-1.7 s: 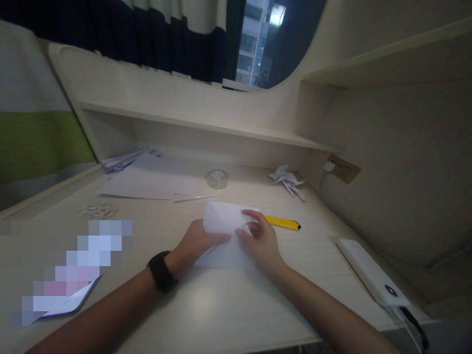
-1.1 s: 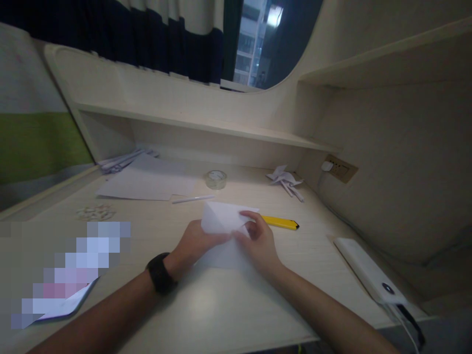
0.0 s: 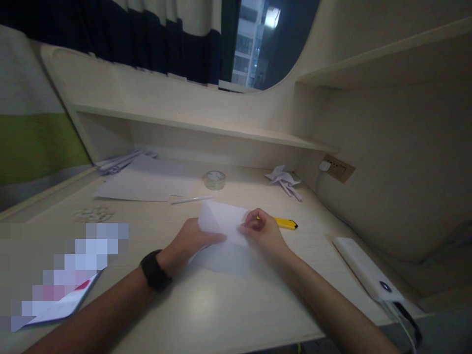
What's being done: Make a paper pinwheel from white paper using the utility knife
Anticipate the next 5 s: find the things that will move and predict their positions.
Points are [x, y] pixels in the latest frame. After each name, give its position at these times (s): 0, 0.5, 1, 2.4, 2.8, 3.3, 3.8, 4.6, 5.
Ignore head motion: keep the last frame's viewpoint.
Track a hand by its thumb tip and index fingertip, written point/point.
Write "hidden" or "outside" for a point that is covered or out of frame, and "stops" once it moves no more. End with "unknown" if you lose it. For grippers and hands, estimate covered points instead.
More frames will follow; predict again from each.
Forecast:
square sheet of white paper with diagonal cuts: [226, 237] [223, 234] [224, 237] [223, 237] [218, 243] [215, 250] [219, 250] [214, 249] [217, 247]
left hand: [226, 237]/[224, 226] [223, 232]/[223, 221] [224, 236]/[224, 225] [223, 236]/[225, 224] [218, 239]/[222, 228] [208, 228]/[211, 218] [212, 267]/[218, 258] [204, 263]/[213, 250] [204, 263]/[214, 251]
right hand: [239, 230]/[247, 223] [237, 237]/[246, 227] [236, 229]/[247, 226] [238, 229]/[245, 223] [241, 238]/[237, 236] [233, 267]/[223, 260] [235, 269]/[224, 255] [239, 290]/[223, 269] [249, 277]/[235, 262]

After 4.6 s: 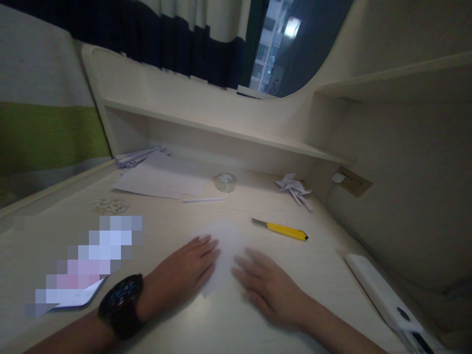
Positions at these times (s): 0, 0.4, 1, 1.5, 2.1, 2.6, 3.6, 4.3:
right hand: [248, 298]/[232, 274] [259, 285]/[244, 269] [239, 274]/[226, 261] [229, 210]/[228, 212] [231, 241]/[223, 238] [229, 246]/[221, 244] [239, 244]/[222, 235] [237, 253]/[222, 237]

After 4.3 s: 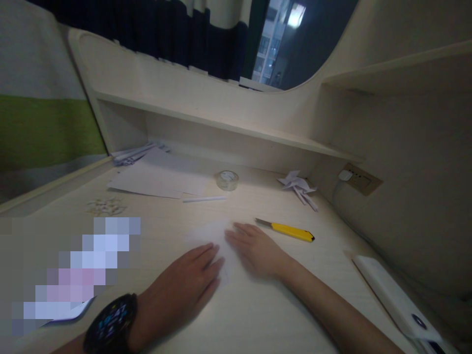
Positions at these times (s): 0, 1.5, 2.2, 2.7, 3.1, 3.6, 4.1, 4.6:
left hand: [217, 280]/[225, 263] [217, 280]/[226, 263] [216, 279]/[225, 264] [215, 281]/[219, 261] [212, 278]/[220, 257] [213, 276]/[222, 251] [214, 276]/[225, 253] [216, 275]/[229, 254]

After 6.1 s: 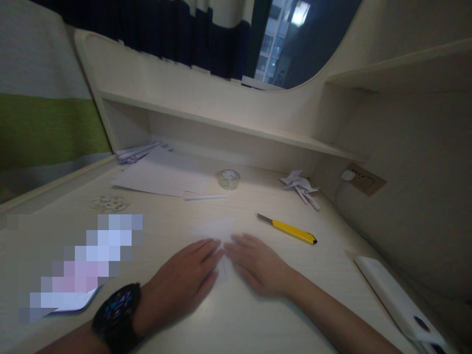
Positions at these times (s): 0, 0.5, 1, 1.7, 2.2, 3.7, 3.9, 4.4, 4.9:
left hand: [216, 272]/[227, 254] [216, 273]/[227, 254] [211, 265]/[222, 250] [208, 306]/[216, 277] [206, 269]/[215, 260] [205, 270]/[216, 254] stops
right hand: [239, 270]/[223, 253] [240, 265]/[225, 247] [241, 261]/[230, 246] [233, 278]/[222, 262] [234, 247]/[227, 240] [222, 209]/[223, 209] [223, 214]/[225, 210] [230, 228]/[223, 225] [226, 250]/[216, 249]

